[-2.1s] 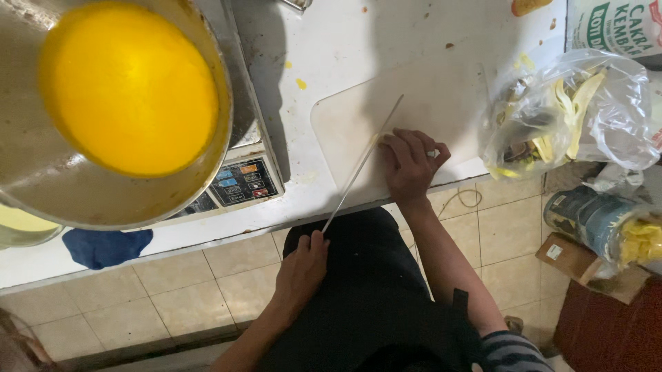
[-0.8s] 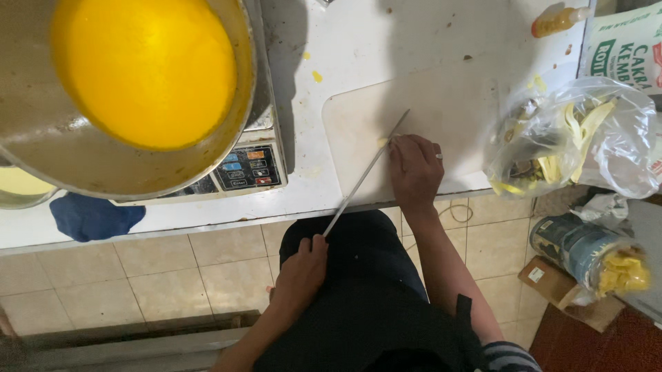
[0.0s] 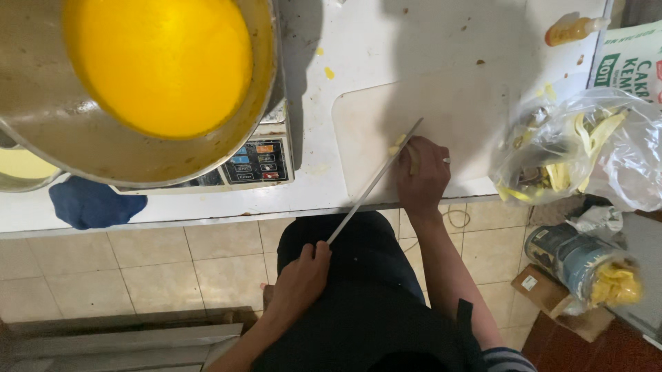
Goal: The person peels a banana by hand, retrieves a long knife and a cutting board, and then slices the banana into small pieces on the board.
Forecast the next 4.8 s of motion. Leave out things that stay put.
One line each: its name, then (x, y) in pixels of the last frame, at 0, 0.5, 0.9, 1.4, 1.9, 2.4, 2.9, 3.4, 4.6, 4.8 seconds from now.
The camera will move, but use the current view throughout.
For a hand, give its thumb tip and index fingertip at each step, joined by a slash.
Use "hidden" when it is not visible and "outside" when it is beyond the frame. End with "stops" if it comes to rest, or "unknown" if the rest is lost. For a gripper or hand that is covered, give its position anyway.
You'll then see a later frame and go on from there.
long knife with black handle: (348, 217) (332, 231) (340, 227) (331, 236) (340, 232) (328, 240) (340, 233) (335, 241) (340, 240) (346, 229)
peeled banana: (410, 157) (413, 157) (411, 158) (412, 160) (413, 160) (415, 161) (416, 163) stops
left hand: (331, 263)/(324, 260) (321, 277)/(312, 274) (324, 276)/(317, 271) (316, 282)/(309, 276) (324, 280)/(316, 276) (313, 290)/(307, 285) (321, 280)/(315, 274) (317, 288)/(311, 284) (324, 288)/(317, 286) (327, 279)/(320, 275)
right hand: (410, 153)/(408, 147) (411, 157)/(413, 150) (411, 157)/(411, 153) (412, 157)/(412, 153) (413, 160)/(412, 155) (415, 160)/(412, 155) (416, 161)/(414, 157) stops

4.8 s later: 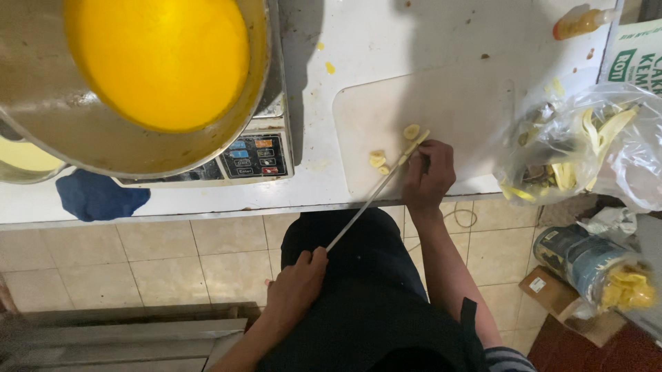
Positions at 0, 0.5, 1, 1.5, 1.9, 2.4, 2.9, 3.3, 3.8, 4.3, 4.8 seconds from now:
long knife with black handle: (348, 226) (341, 242) (345, 233) (341, 241) (345, 238) (325, 255) (337, 247) (340, 245) (330, 260) (346, 241) (337, 253)
left hand: (328, 276)/(321, 271) (324, 290)/(317, 285) (323, 284)/(319, 275) (322, 290)/(317, 285) (324, 288)/(319, 282) (305, 305)/(298, 302) (317, 296)/(312, 293) (322, 295)/(316, 290) (312, 311)/(306, 310) (324, 292)/(319, 288) (314, 308)/(309, 305)

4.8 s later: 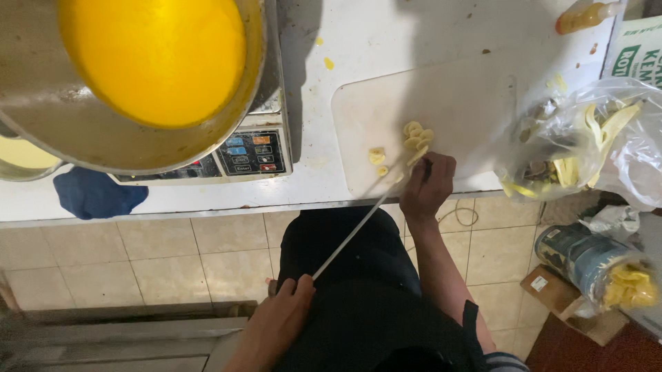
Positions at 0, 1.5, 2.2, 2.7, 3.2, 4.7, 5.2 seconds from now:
long knife with black handle: (337, 251) (332, 246) (330, 242) (332, 244) (315, 254) (329, 244) (330, 244)
peeled banana: (424, 168) (419, 180) (417, 177) (418, 180) (414, 178) (415, 183) (414, 184)
left hand: (315, 306)/(309, 303) (304, 297)/(299, 292) (297, 298)/(296, 286) (301, 297)/(299, 287) (288, 307)/(281, 300) (295, 301)/(295, 286) (302, 296)/(294, 293)
right hand: (425, 169)/(423, 166) (415, 188)/(419, 177) (415, 187)/(418, 177) (416, 187)/(418, 180) (415, 187)/(418, 180) (413, 190)/(419, 183) (410, 192)/(425, 180)

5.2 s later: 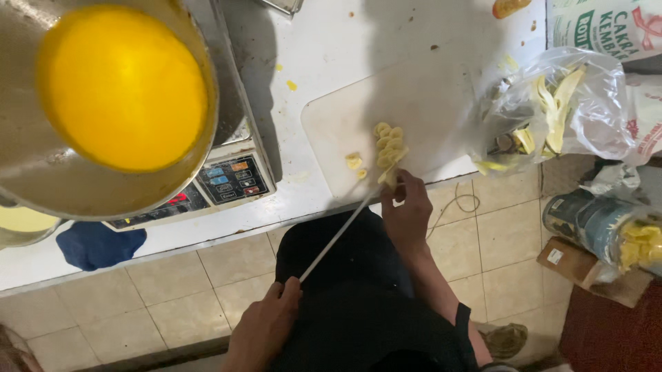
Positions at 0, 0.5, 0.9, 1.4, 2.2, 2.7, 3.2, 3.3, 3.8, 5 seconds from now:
long knife with black handle: (324, 252) (346, 237) (347, 239) (332, 250) (330, 254) (348, 238) (341, 249) (342, 249) (342, 246) (339, 242)
peeled banana: (392, 181) (414, 170) stops
left hand: (305, 306)/(298, 305) (327, 286)/(320, 280) (325, 291)/(321, 283) (310, 306)/(306, 300) (306, 312)/(304, 301) (316, 294)/(319, 279) (316, 310)/(314, 299) (316, 306)/(314, 295) (313, 305)/(314, 290) (306, 302)/(310, 285)
right hand: (390, 189)/(401, 175) (411, 177)/(420, 165) (415, 175)/(419, 166) (414, 174)/(419, 166) (415, 177)/(419, 168) stops

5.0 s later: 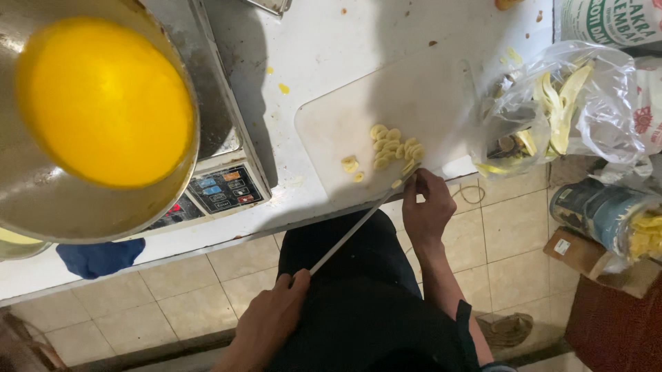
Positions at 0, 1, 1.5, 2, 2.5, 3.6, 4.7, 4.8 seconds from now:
long knife with black handle: (335, 248) (336, 247) (322, 261) (323, 260) (328, 259) (318, 273) (305, 271) (301, 265)
peeled banana: (413, 175) (411, 176) (398, 180) stops
left hand: (302, 310)/(307, 292) (304, 311)/(308, 291) (296, 328)/(296, 314) (295, 318)/(293, 312) (299, 320)/(301, 306) (294, 339)/(293, 319) (280, 335)/(278, 324) (281, 328)/(272, 315)
right hand: (413, 183)/(415, 177) (413, 185)/(416, 178) (399, 190)/(404, 184) (397, 189)/(401, 183) (396, 190)/(400, 184) (398, 191)/(402, 185) (401, 193)/(402, 184) (407, 193)/(407, 183)

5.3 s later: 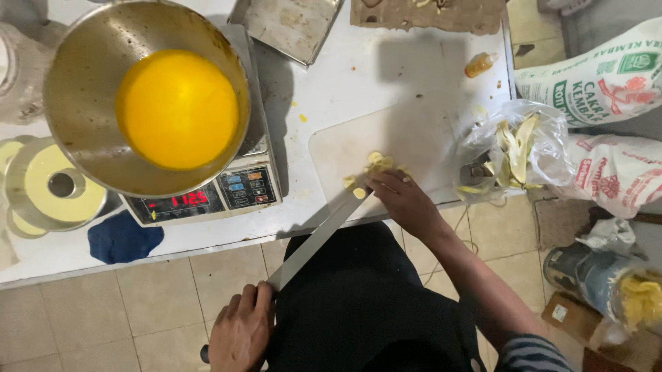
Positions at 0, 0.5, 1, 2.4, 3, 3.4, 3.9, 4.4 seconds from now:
long knife with black handle: (297, 260) (310, 227) (328, 221) (315, 160) stops
small stack of banana slices: (385, 165) (385, 165) (385, 165) (388, 170) (395, 172) (399, 177) (344, 207) (173, 270)
single banana slice: hidden hidden hidden hidden hidden (387, 171) (106, 249) (22, 161)
left hand: (267, 306)/(266, 301) (300, 280)/(288, 273) (324, 272)/(311, 265) (380, 176)/(378, 171) (390, 180)/(384, 178) (394, 176)/(394, 168) (119, 253)/(108, 244) (22, 168)/(25, 165)
right hand: (385, 199)/(372, 189) (397, 167)/(390, 159) (372, 148)/(386, 141) (394, 179)/(382, 176) (394, 179)/(396, 168) (403, 174)/(394, 164) (352, 207)/(339, 204) (192, 272)/(184, 263)

